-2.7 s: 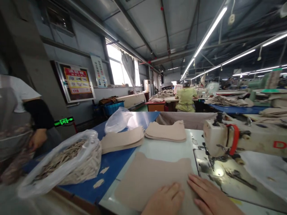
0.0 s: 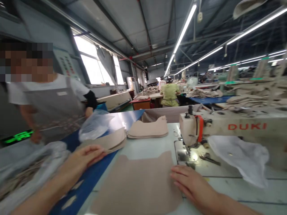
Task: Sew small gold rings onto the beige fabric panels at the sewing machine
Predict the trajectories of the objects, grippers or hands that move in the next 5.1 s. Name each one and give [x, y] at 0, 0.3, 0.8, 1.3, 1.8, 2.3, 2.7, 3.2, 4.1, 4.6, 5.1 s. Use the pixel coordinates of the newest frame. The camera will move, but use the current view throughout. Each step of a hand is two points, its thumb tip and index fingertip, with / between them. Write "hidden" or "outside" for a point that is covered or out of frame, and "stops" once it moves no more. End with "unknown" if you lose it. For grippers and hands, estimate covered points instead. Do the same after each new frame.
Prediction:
beige fabric panel: [137, 185] [140, 173] stops
small beige fabric strip: [106, 152] [164, 155] [176, 158] [176, 159] [177, 160] [178, 161] [178, 159] [178, 161] [177, 165] [176, 167] [177, 164]
small gold ring: hidden hidden hidden hidden [231, 147] [193, 162] [181, 159] [181, 161] [178, 164] stops
white cloth pouch: [240, 156] [240, 156] [235, 153] [237, 156] [244, 156] stops
left hand: [106, 148]/[104, 150] [167, 155]/[163, 156] [175, 158]/[170, 159] unknown
right hand: [179, 183]/[171, 177] [212, 178]/[201, 172] [235, 150]/[232, 153] [226, 150]/[225, 147] [227, 148]/[230, 150] [196, 162]/[195, 164] [182, 158]/[183, 161] [183, 160]/[181, 160] unknown

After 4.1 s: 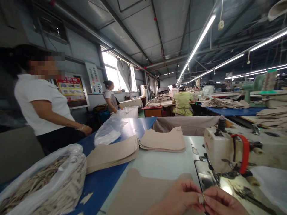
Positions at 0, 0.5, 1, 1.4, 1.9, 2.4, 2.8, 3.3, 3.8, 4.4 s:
beige fabric panel: [148, 194] [148, 194] [148, 194] [148, 194] [148, 194] [148, 194] [151, 201] [164, 212] [165, 214] [166, 214]
small beige fabric strip: [201, 199] [199, 200] [201, 197] [201, 194] [202, 194] [201, 191] [225, 201] [213, 192] stops
small gold ring: [204, 197] [201, 199] [203, 198] [202, 194] [203, 195] [203, 191] [221, 196] [209, 192] hidden hidden
left hand: [207, 200]/[199, 196] [200, 205]/[197, 202] [200, 198]/[197, 198] [204, 198]/[197, 191] [200, 196]/[198, 195] [200, 193]/[198, 194] [190, 201]/[188, 180] [207, 213]/[200, 185] [211, 195]/[215, 205] [208, 194]/[213, 203]

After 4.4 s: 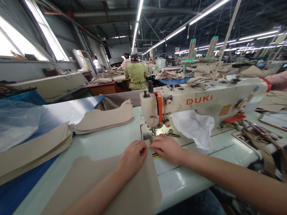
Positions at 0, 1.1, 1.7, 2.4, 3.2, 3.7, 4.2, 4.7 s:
beige fabric panel: [109, 184] [109, 176] [110, 175] [110, 175] [110, 177] [115, 170] [122, 158] [122, 156]
small beige fabric strip: [149, 145] [148, 148] [149, 148] [148, 146] [148, 146] [151, 143] [154, 135] [154, 134]
left hand: [144, 149]/[147, 153] [146, 148]/[147, 152] [147, 147]/[149, 151] [147, 147]/[149, 152] [145, 150]/[150, 151] [149, 145]/[153, 146] [153, 137]/[157, 138] [153, 136]/[156, 137]
right hand: [154, 148]/[151, 152] [151, 164]/[152, 164] [151, 164]/[151, 164] [151, 159]/[151, 158] [150, 158]/[151, 158] [154, 154]/[154, 154] [158, 147]/[157, 145] [158, 145]/[156, 144]

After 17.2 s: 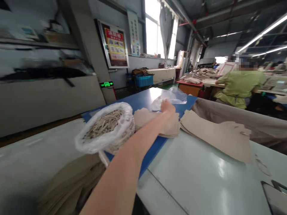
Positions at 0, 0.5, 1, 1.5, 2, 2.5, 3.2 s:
left hand: [177, 102]/[173, 99] outside/[218, 191] [217, 203]/[220, 191] outside outside outside outside

